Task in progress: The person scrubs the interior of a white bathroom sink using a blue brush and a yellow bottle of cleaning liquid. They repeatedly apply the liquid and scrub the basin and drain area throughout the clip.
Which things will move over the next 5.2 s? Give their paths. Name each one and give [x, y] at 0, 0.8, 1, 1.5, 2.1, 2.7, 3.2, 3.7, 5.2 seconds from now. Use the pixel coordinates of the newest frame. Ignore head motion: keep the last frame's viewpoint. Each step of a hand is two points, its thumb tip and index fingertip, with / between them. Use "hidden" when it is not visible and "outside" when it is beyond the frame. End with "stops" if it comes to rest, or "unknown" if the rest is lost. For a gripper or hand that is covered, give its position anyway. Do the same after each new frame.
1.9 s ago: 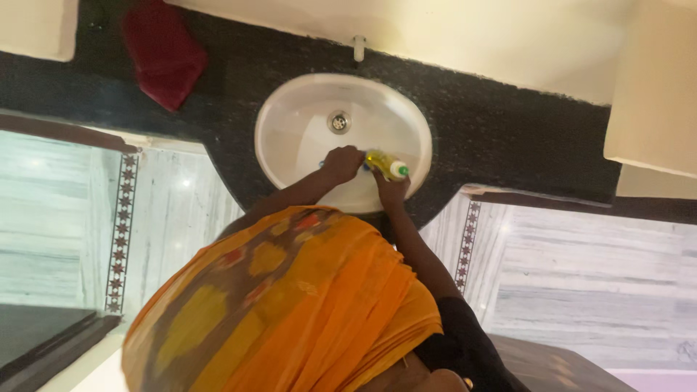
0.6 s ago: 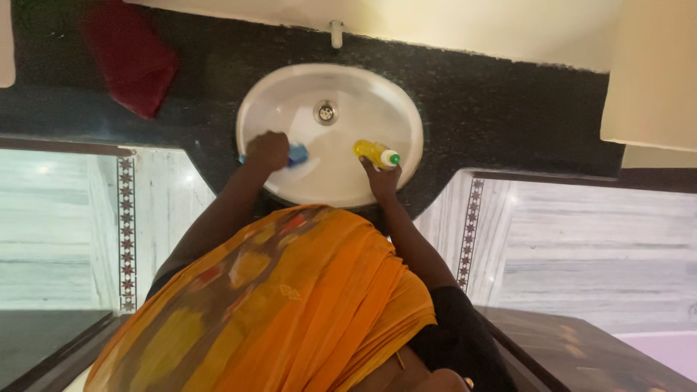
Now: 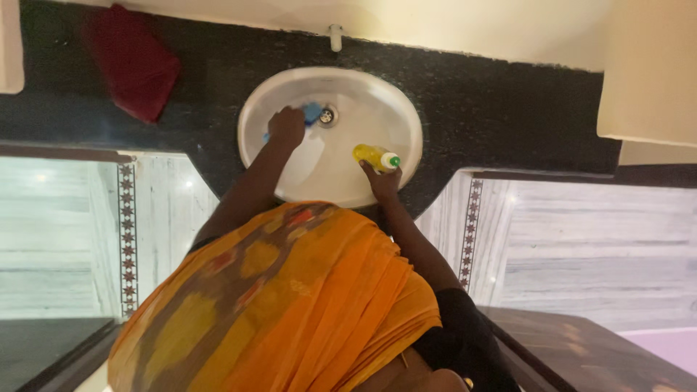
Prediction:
blue scrub brush: [301, 120] [314, 144] [321, 149] [350, 152] [327, 127] [293, 129] [364, 117] [293, 137] [349, 125]
yellow cleaning liquid bottle: [376, 158] [338, 146] [337, 153] [322, 139] [272, 143] [268, 132] [268, 131] [272, 140] [269, 137]
left hand: [300, 124]/[300, 124] [350, 160]/[340, 147] [347, 163]/[340, 154] [333, 154]/[324, 137] [281, 150]/[268, 126] [280, 143]/[262, 120] [280, 142]/[261, 120] [281, 148]/[270, 124] [279, 143]/[268, 122]
right hand: [360, 163]/[370, 154] [343, 177]/[339, 172] [334, 177]/[330, 174] [354, 171]/[349, 169] [330, 145]/[326, 127] [309, 141]/[295, 123] [369, 126]/[362, 115] [305, 144]/[303, 135] [349, 135]/[347, 126]

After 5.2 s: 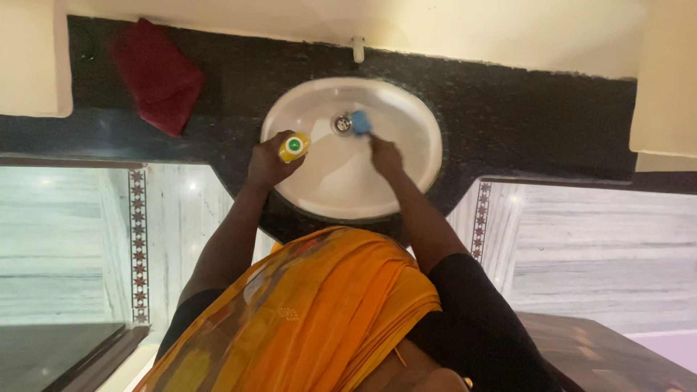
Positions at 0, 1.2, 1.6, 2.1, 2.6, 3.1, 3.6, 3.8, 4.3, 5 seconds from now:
blue scrub brush: [368, 132] [336, 173] [373, 167] [412, 156] [367, 170] [324, 136] [351, 132] [336, 160] [324, 129] [377, 145]
right hand: [367, 142]/[365, 133] [349, 179]/[341, 166] [376, 178]/[370, 165] [415, 166]/[408, 161] [377, 174]/[369, 167] [341, 143]/[330, 131] [362, 140]/[355, 129] [352, 159]/[342, 152] [337, 139]/[327, 124] [382, 151]/[383, 154]

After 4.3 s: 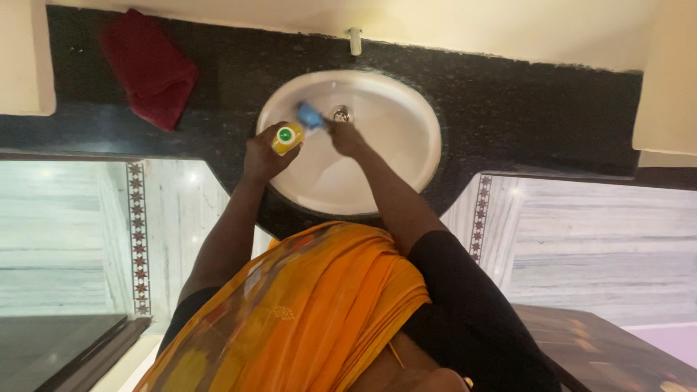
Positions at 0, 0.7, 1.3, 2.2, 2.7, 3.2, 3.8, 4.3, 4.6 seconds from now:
blue scrub brush: [321, 123] [375, 139] [395, 143] [421, 102] [340, 102] [390, 113] [415, 138] [317, 139] [376, 115]
right hand: [335, 133]/[324, 118] [380, 146]/[381, 148] [394, 149]/[392, 148] [428, 114]/[419, 98] [363, 112]/[347, 99] [402, 129]/[404, 127] [416, 143]/[408, 136] [333, 146]/[318, 139] [386, 124]/[378, 112]

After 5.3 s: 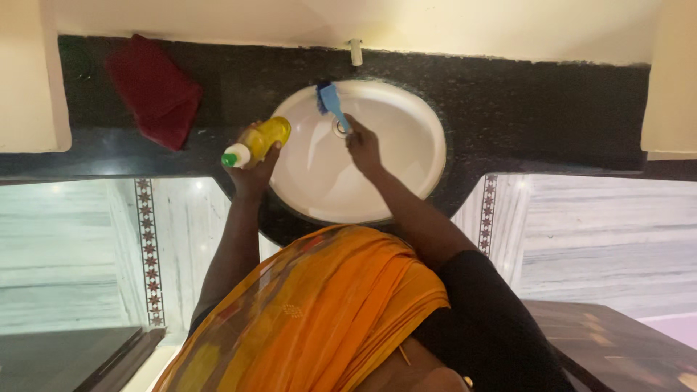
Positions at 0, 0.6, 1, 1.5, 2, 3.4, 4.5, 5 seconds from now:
blue scrub brush: [338, 112] [348, 129] [310, 176] [392, 166] [403, 141] [415, 147] [460, 152] [360, 88]
yellow cleaning liquid bottle: [258, 142] [238, 142] [264, 136] [299, 157] stops
left hand: [278, 145]/[254, 126] [261, 142]/[232, 124] [284, 142]/[262, 121] [311, 163]/[300, 141] [309, 159]/[296, 139] [306, 168]/[298, 146] stops
right hand: [350, 138]/[341, 121] [351, 147]/[346, 133] [329, 181]/[314, 171] [395, 172]/[392, 170] [401, 148]/[400, 146] [413, 154]/[413, 154] [463, 157]/[459, 156] [376, 98]/[364, 84]

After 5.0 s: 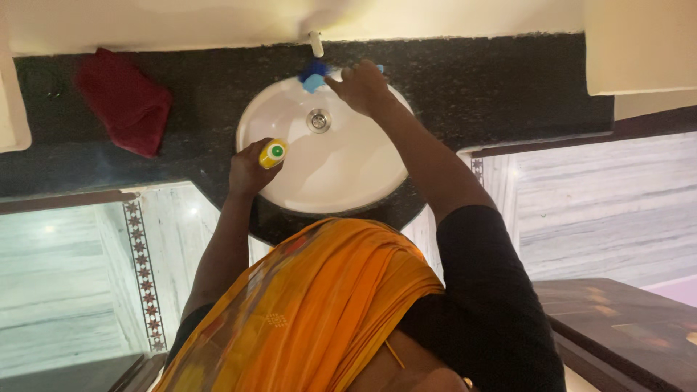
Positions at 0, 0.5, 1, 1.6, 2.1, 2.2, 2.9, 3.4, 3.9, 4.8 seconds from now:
blue scrub brush: [328, 79] [429, 162] [312, 192] [310, 111] [291, 146] [312, 140] [314, 179] [326, 120] [375, 133] [329, 128]
yellow cleaning liquid bottle: [273, 154] [272, 153] [249, 147] [240, 142] [239, 141] [242, 141] [244, 143] stops
left hand: [282, 160]/[272, 138] [282, 156]/[271, 139] [265, 150]/[245, 134] [251, 144]/[231, 130] [248, 144]/[226, 129] [251, 144]/[230, 129] [255, 146]/[236, 130] [257, 144]/[238, 128] stops
right hand: [345, 87]/[331, 75] [438, 164]/[425, 160] [325, 189]/[313, 187] [324, 120]/[313, 107] [304, 147]/[293, 136] [326, 145]/[314, 135] [336, 175]/[315, 171] [341, 132]/[329, 118] [374, 137]/[371, 137] [335, 132]/[332, 131]

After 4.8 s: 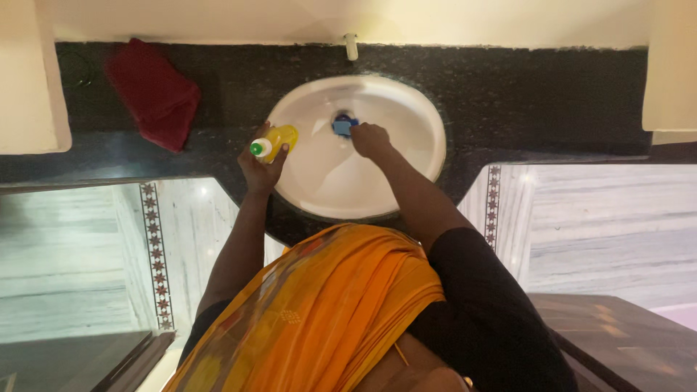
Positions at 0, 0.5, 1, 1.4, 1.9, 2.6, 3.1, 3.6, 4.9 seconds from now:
blue scrub brush: [352, 130] [368, 112] [355, 184] [357, 117] [380, 161] [353, 135] [359, 131] [377, 181] [362, 184]
yellow cleaning liquid bottle: [274, 143] [275, 143] [276, 143] [277, 143] [276, 142] [278, 143] [278, 140] [281, 146] [287, 156]
left hand: [287, 144]/[268, 124] [287, 145]/[268, 125] [287, 145]/[268, 125] [289, 145]/[270, 125] [288, 145]/[270, 125] [289, 145]/[271, 126] [289, 144]/[271, 125] [295, 148]/[282, 132] [300, 163]/[292, 144]
right hand: [358, 134]/[355, 133] [377, 120]/[369, 117] [373, 176]/[354, 174] [366, 126]/[364, 124] [388, 165]/[376, 159] [363, 141]/[355, 131] [365, 139]/[362, 132] [386, 186]/[379, 180] [375, 196]/[369, 187]

